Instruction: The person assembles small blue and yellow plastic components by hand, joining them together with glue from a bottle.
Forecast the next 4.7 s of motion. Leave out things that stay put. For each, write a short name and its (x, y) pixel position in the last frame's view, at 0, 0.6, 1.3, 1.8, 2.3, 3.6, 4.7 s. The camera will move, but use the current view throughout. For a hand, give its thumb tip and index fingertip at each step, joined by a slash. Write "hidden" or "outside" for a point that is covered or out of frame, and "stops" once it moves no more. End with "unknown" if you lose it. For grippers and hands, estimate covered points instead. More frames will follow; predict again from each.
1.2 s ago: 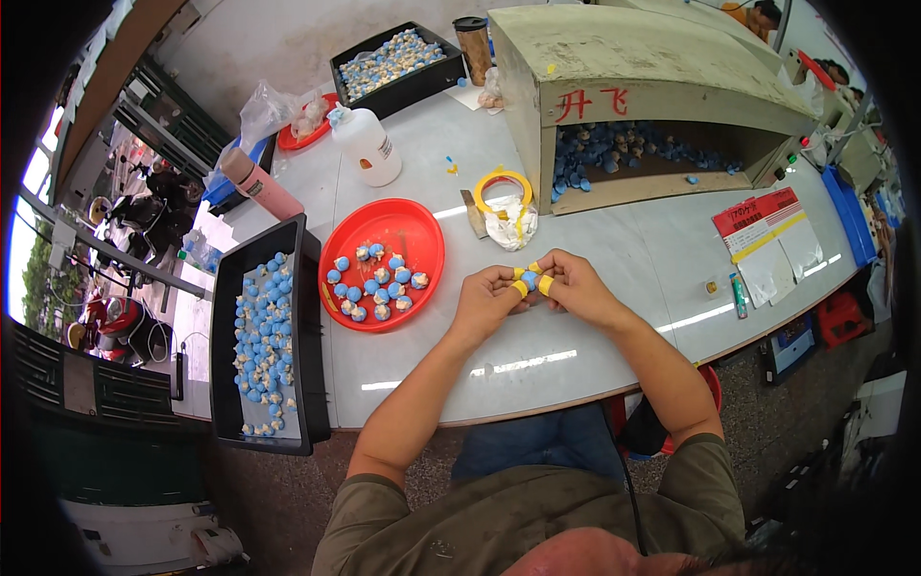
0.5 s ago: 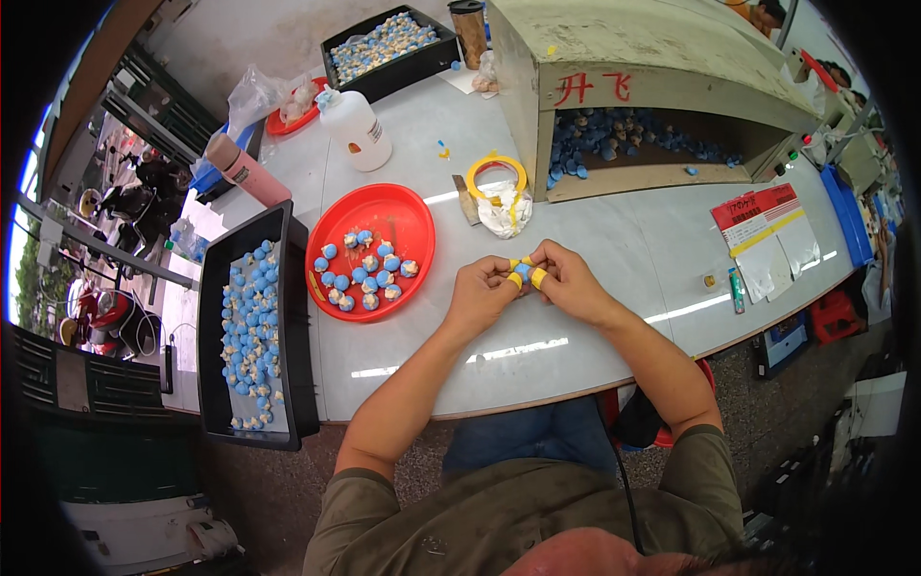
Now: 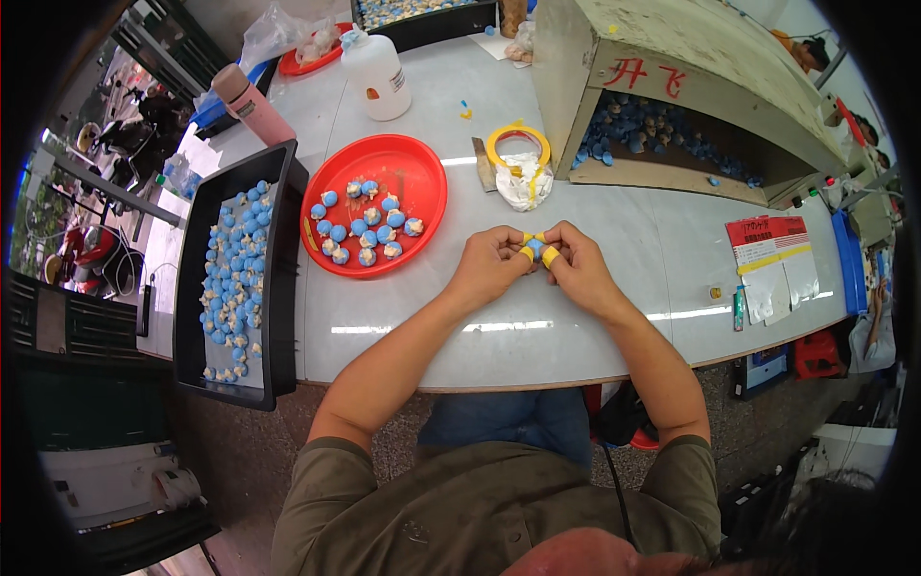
left hand: (531, 250)/(533, 244) (532, 253)/(532, 246) (531, 252)/(532, 245) (531, 247)/(533, 240) (526, 250)/(531, 240) (520, 247)/(528, 237) (519, 232)/(526, 223)

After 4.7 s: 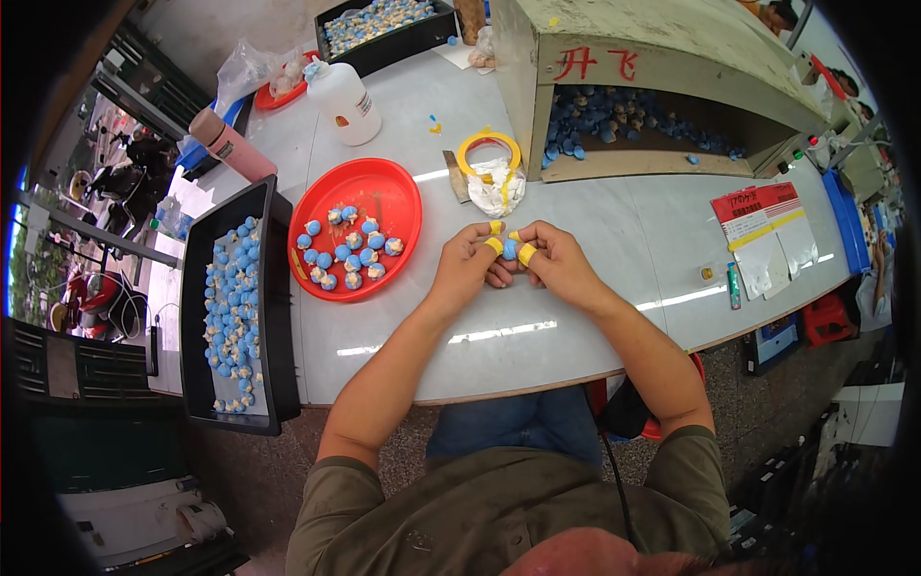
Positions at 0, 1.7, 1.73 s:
small blue and cream plastic toy head: (509, 249) (406, 233) (406, 233)
left hand: (496, 240)/(504, 229) (480, 244)/(471, 223) (496, 248)/(488, 227)
right hand: (519, 246)/(514, 243) (600, 149)/(610, 146) (599, 152)/(610, 151)

